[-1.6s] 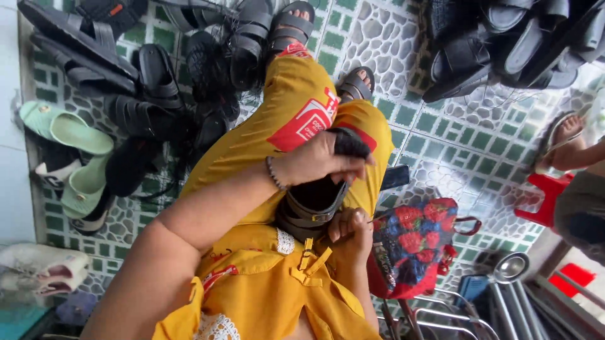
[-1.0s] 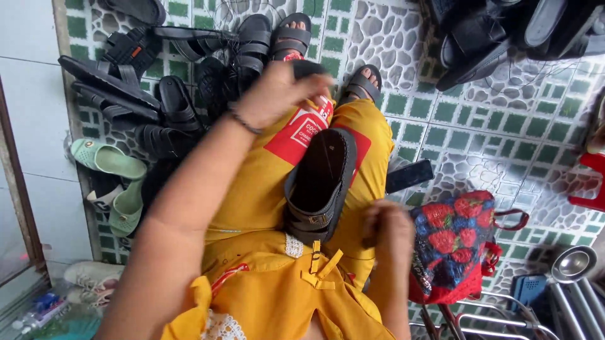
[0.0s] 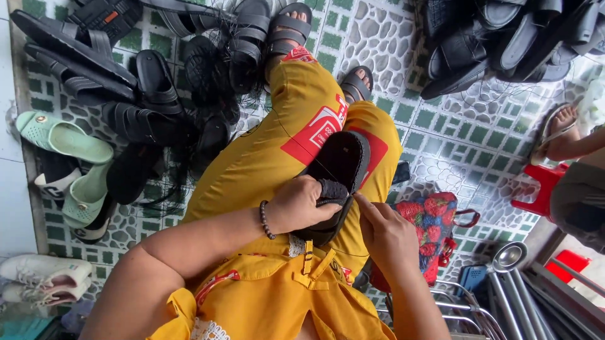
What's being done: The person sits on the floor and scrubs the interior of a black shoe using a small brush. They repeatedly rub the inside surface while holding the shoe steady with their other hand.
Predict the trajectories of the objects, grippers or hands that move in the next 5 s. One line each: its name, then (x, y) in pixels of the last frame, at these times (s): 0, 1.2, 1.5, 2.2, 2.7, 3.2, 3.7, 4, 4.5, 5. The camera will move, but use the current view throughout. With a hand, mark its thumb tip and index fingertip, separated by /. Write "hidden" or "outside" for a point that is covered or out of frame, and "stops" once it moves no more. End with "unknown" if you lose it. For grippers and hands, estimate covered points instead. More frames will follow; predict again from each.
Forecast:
black sandal with buckle: (333, 187) (332, 188) (330, 191) (331, 195) (331, 195) (333, 193) (333, 186) (331, 193) (340, 201) (325, 205)
stitching awl: (367, 210) (362, 215) (407, 232) (388, 221) (440, 263) (372, 231) (358, 213) (439, 249) (330, 244) (327, 244)
thin black thread: hidden hidden (378, 195) (353, 185) (334, 178) (356, 181) (380, 185) (336, 169) (345, 197) (354, 225)
left hand: (344, 210)/(328, 202) (328, 196)/(339, 193) (334, 183)/(338, 185) (351, 188)/(334, 186) (228, 93)/(221, 93) (341, 192)/(340, 197) (375, 137)/(375, 140) (298, 114)/(287, 104) (333, 220)/(311, 209) (321, 220)/(315, 212)
right hand: (365, 212)/(356, 196) (351, 214)/(359, 200) (401, 229)/(404, 204) (377, 214)/(391, 204) (476, 245)/(466, 248) (385, 212)/(377, 218) (379, 195)/(370, 201) (429, 226)/(428, 222) (310, 238)/(336, 219) (306, 246)/(323, 233)

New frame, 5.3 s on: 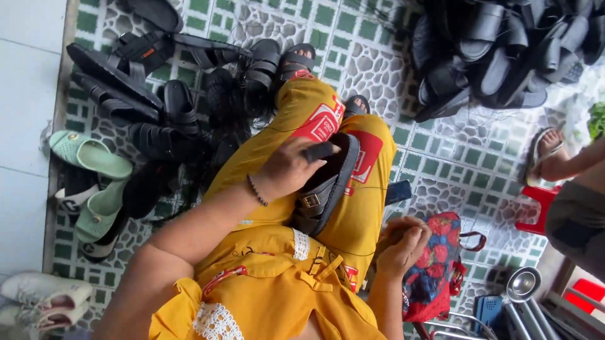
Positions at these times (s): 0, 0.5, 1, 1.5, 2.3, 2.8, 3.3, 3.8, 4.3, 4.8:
stitching awl: (392, 238) (368, 216) (355, 203) (355, 190) (354, 203) (354, 204) (362, 208) (370, 216) (370, 211) (361, 219)
thin black thread: (364, 222) (322, 172) (326, 176) (329, 179) (328, 182) (339, 184) (345, 192) (350, 200) (354, 193) (298, 159)
left hand: (332, 168)/(320, 169) (234, 108)/(209, 97) (336, 173)/(322, 160) (351, 176)/(350, 160) (318, 185)/(316, 175) (330, 186)/(327, 180) (333, 191)/(327, 188) (330, 168)/(328, 165) (323, 173)/(329, 169) (249, 124)/(240, 101)
right hand: (418, 231)/(404, 219) (361, 208)/(358, 196) (351, 206)/(344, 187) (355, 197)/(348, 182) (346, 202)/(350, 197) (345, 205)/(352, 194) (368, 219)/(362, 196) (353, 214)/(366, 198) (360, 198)/(377, 185) (527, 276)/(517, 275)

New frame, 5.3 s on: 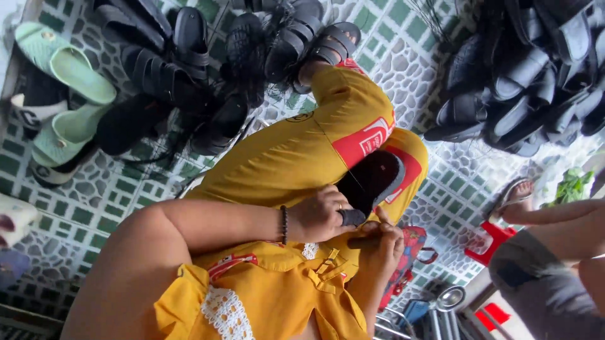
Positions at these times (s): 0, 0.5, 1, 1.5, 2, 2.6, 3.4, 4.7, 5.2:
black sandal with buckle: (369, 187) (371, 183) (361, 188) (362, 196) (359, 192) (357, 188) (361, 193) (353, 198) (348, 195)
stitching awl: (363, 242) (370, 233) (366, 230) (368, 224) (371, 220) (374, 214) (378, 223) (387, 250) (383, 222)
thin black thread: (350, 172) (347, 176) (356, 177) (366, 179) (376, 180) (361, 172) hidden hidden (367, 190)
left hand: (359, 227)/(343, 220) (355, 223)/(344, 220) (352, 196)/(345, 188) (432, 162)/(423, 165) (356, 135)/(355, 110) (362, 207)/(337, 201) (360, 210)/(355, 197) (365, 190)/(364, 182) (360, 171)/(354, 162)
right hand: (396, 228)/(379, 224) (394, 213)/(381, 219) (390, 228)/(378, 224) (387, 210)/(371, 217) (400, 237)/(398, 227) (373, 218)/(373, 201) (370, 218)/(373, 207) (372, 234)/(386, 232) (376, 212)/(395, 206)

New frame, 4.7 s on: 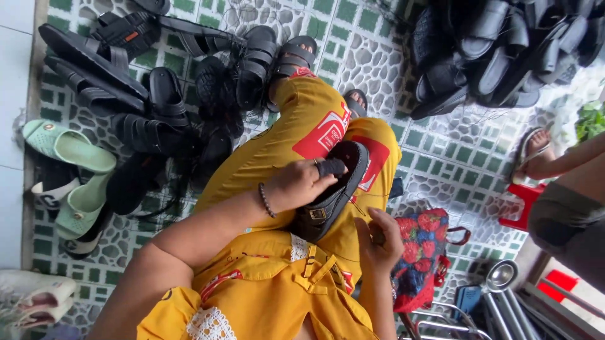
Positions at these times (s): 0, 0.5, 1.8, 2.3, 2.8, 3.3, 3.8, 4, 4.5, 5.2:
black sandal with buckle: (333, 191) (327, 189) (329, 185) (332, 187) (326, 189) (326, 189) (330, 178) (329, 173) (338, 187) (340, 189)
stitching awl: (375, 232) (368, 205) (358, 203) (372, 222) (358, 199) (367, 199) (353, 193) (357, 201) (355, 198) (375, 218)
thin black thread: hidden (333, 178) (375, 184) (328, 167) (280, 106) (280, 106) (323, 170) (329, 174) (342, 183) (363, 204)
left hand: (335, 179)/(333, 172) (325, 162)/(317, 156) (372, 140)/(373, 139) (308, 109)/(318, 82) (350, 181)/(352, 153) (359, 181)/(363, 148) (321, 187)/(316, 180) (328, 208)/(327, 194) (336, 194)/(334, 185) (346, 177)/(335, 175)
right hand: (358, 220)/(369, 214) (359, 198)/(374, 186) (355, 186)/(348, 195) (371, 214)/(367, 201) (358, 209)/(352, 188) (359, 198)/(358, 187) (348, 197)/(353, 187) (352, 197)/(355, 189) (351, 204)/(357, 194) (357, 215)/(372, 196)

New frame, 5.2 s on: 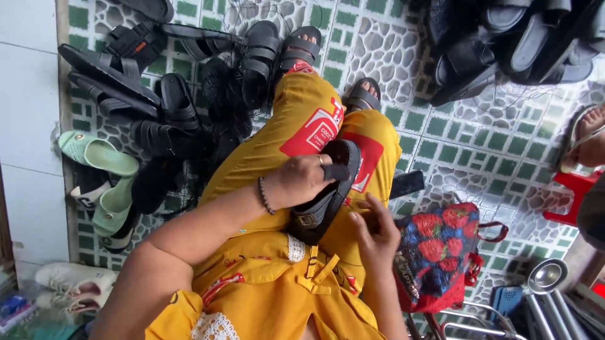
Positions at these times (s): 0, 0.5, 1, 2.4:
black sandal with buckle: (326, 191) (319, 192) (308, 191) (327, 173)
thin black thread: (350, 208) (352, 198) (291, 177) (300, 172)
left hand: (337, 177)/(325, 176) (331, 176)/(320, 174) (235, 130)/(230, 116) (320, 223)/(315, 227)
right hand: (350, 217)/(367, 197) (363, 203)/(377, 193) (545, 290)/(532, 296) (386, 198)/(377, 207)

